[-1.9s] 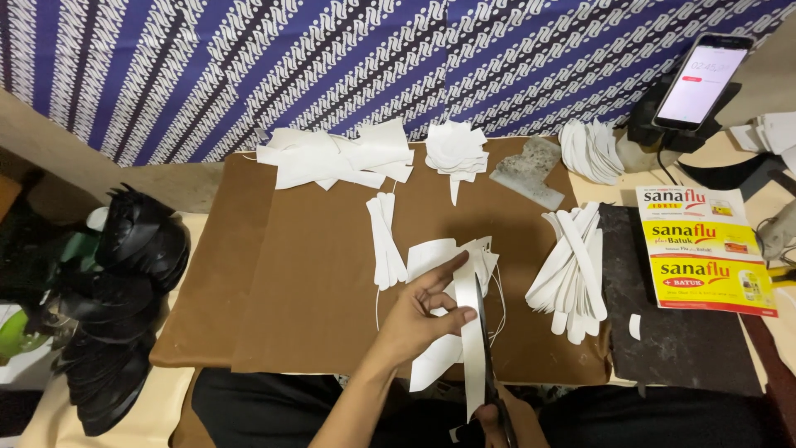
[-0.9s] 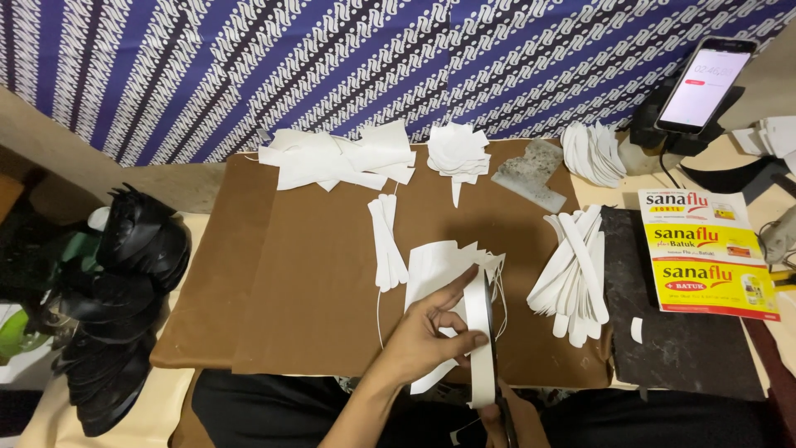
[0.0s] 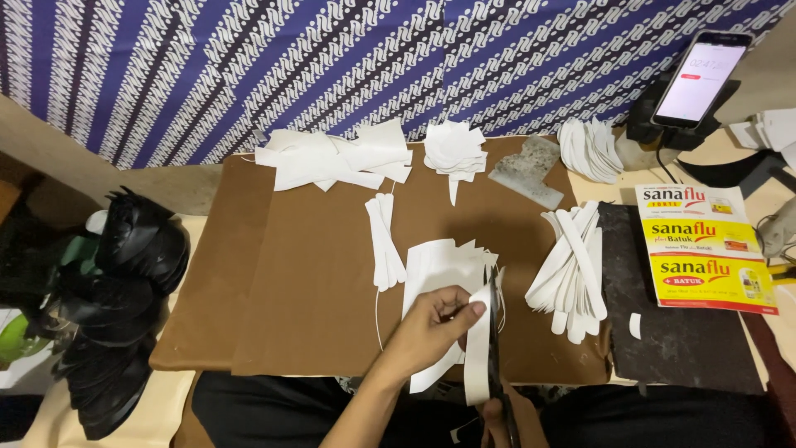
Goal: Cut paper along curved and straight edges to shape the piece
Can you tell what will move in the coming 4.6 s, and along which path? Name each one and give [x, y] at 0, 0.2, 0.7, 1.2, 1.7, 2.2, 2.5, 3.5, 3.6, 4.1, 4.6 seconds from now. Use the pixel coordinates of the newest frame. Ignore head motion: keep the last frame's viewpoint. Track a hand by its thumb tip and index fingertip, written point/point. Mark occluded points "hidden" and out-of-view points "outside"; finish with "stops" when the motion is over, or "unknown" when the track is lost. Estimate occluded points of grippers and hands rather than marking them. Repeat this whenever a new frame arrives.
narrow white paper strip: [478, 343] [472, 351] [459, 337] [460, 301] [460, 296] [452, 266] [474, 289] [472, 294] [471, 294] [468, 292] [467, 288]
left hand: [480, 302]/[468, 323] [480, 307]/[467, 326] [472, 296]/[469, 308] [472, 302]/[468, 309] [471, 303]/[457, 309] [441, 270]/[442, 254] [474, 289]/[469, 278] [471, 297]/[463, 273] [471, 298]/[464, 273] [470, 295]/[469, 273] [471, 299]/[469, 266]
right hand: [494, 403]/[466, 376] [499, 400]/[473, 365] [501, 397]/[481, 409] [489, 397]/[485, 386] [497, 396]/[496, 420] [512, 384]/[489, 429] [489, 391]/[471, 413] [484, 392]/[471, 400] [483, 392]/[470, 392] [482, 391]/[481, 411] [484, 391]/[489, 420]

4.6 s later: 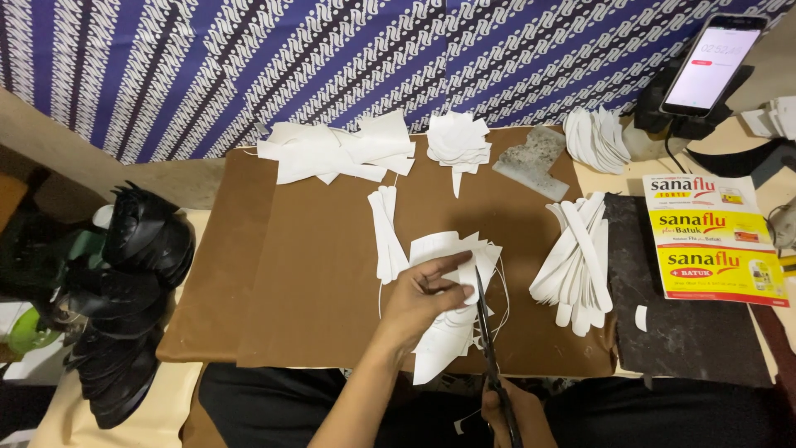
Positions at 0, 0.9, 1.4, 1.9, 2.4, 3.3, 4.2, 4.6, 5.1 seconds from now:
narrow white paper strip: [469, 281] [473, 287] [466, 264] [475, 279] [472, 281] [479, 286] [481, 303] [482, 309] [481, 317]
left hand: [473, 292]/[471, 259] [480, 305]/[475, 262] [475, 296]/[471, 250] [483, 309]/[479, 257] [479, 293]/[470, 239] [485, 306]/[480, 250] [485, 304]/[476, 249] [483, 295]/[474, 244] [487, 309]/[478, 254]
right hand: [486, 384]/[492, 413] [487, 388]/[490, 407] [485, 393]/[482, 407] [491, 383]/[489, 402] [481, 388]/[487, 400] [485, 384]/[487, 393] [485, 388]/[473, 362] [486, 390]/[478, 352] [491, 381]/[471, 366]

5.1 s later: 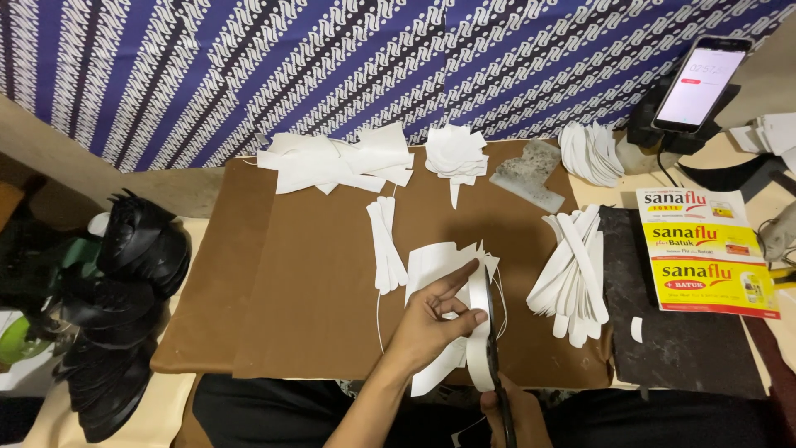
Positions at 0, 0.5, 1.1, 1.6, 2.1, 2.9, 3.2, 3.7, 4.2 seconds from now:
black scissors: [496, 376] [498, 373] [496, 369] [497, 369] [494, 367] [496, 367] [497, 368] [533, 367] [540, 385]
narrow white paper strip: [479, 324] [482, 334] [470, 340] [459, 341] [473, 306] [469, 300] [457, 298] [393, 247] [389, 240]
wide white paper piece: [438, 271] [438, 271] [438, 271] [438, 271] [438, 271] [438, 271] [438, 271] [438, 271] [455, 305]
left hand: [485, 315]/[476, 262] [487, 328]/[482, 269] [486, 296]/[469, 310] [482, 300]/[472, 313] [476, 296]/[473, 308] [479, 308]/[472, 314] [465, 314]/[455, 316] [387, 229]/[395, 223] [456, 299]/[433, 277]
right hand: [488, 387]/[468, 374] [488, 382]/[473, 370] [492, 398]/[480, 402] [499, 396]/[477, 403] [499, 397]/[486, 410] [506, 392]/[474, 400] [508, 393]/[501, 410] [521, 381]/[524, 388] [532, 406]/[528, 409]

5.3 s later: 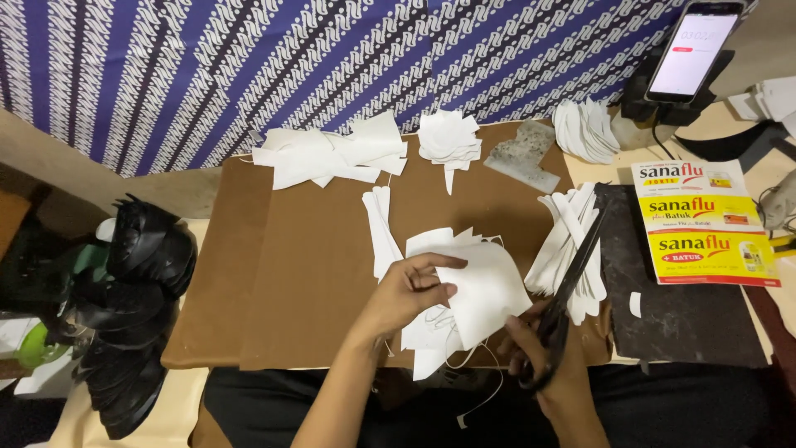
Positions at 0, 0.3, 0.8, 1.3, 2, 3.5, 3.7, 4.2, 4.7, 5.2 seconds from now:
black scissors: [558, 301] [557, 299] [487, 364] [489, 352] stops
wide white paper piece: [483, 291] [484, 289] [469, 244] [483, 262] [479, 262] [471, 256] [473, 255] [471, 255] [472, 268] [473, 269]
left hand: [456, 287]/[465, 265] [469, 308]/[466, 274] [463, 285]/[458, 237] [472, 296]/[469, 255] [472, 296]/[469, 257] [468, 290]/[462, 244] [468, 291]/[461, 243] [468, 292]/[462, 244] [471, 303]/[467, 255] [471, 305]/[468, 256]
right hand: [512, 318]/[525, 314] [506, 307]/[523, 310] [484, 395]/[470, 388] [484, 372]/[478, 385] [486, 376]/[474, 366] [488, 381]/[486, 400] [487, 381]/[487, 403] [483, 377]/[491, 405] [487, 379]/[489, 402] [483, 376]/[498, 407]

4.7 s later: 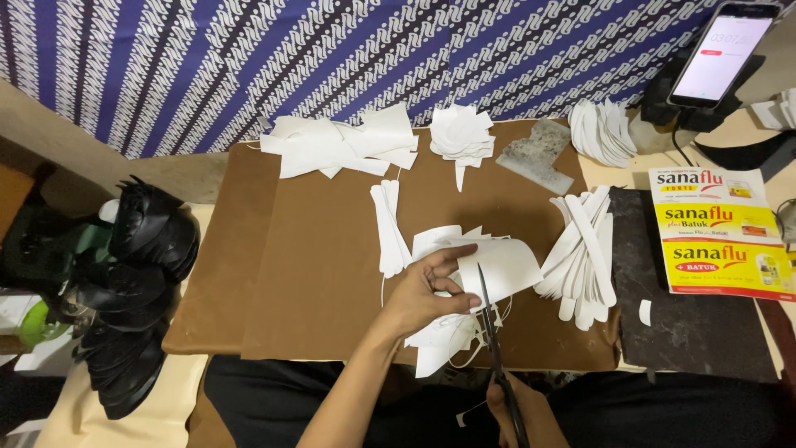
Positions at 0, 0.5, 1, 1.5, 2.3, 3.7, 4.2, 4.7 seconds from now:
left hand: [479, 302]/[476, 253] [479, 305]/[477, 254] [477, 302]/[473, 249] [475, 305]/[472, 252] [480, 296]/[474, 247] [475, 287]/[467, 235] [482, 302]/[474, 248] [482, 304]/[474, 247]
right hand: [490, 379]/[490, 402] [486, 376]/[499, 406] [490, 379]/[485, 401] [484, 376]/[489, 401] [496, 381]/[482, 391] [483, 365]/[485, 392] [490, 366]/[479, 351] [486, 364]/[475, 367]

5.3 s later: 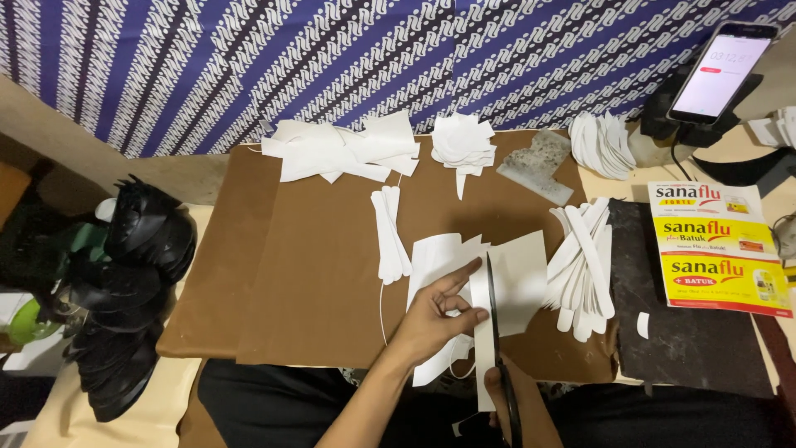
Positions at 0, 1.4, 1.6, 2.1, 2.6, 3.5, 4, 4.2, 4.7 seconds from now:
black scissors: [498, 353] [495, 338] stops
wide white paper piece: [495, 296] [469, 298] [469, 288] [459, 277] [449, 256] [477, 276] [473, 267] stops
left hand: [485, 314]/[478, 260] [477, 278]/[470, 291] [473, 274]/[468, 287] [470, 273]/[470, 282] [464, 261]/[464, 260] [478, 277]/[469, 260] [476, 273]/[467, 250] [476, 273]/[471, 245] [475, 274]/[470, 240]
right hand: [492, 364]/[476, 353] [497, 361]/[486, 380] [497, 361]/[484, 382] [494, 361]/[489, 388] [491, 355]/[494, 392] [487, 354]/[479, 376] [489, 357]/[482, 380] stops

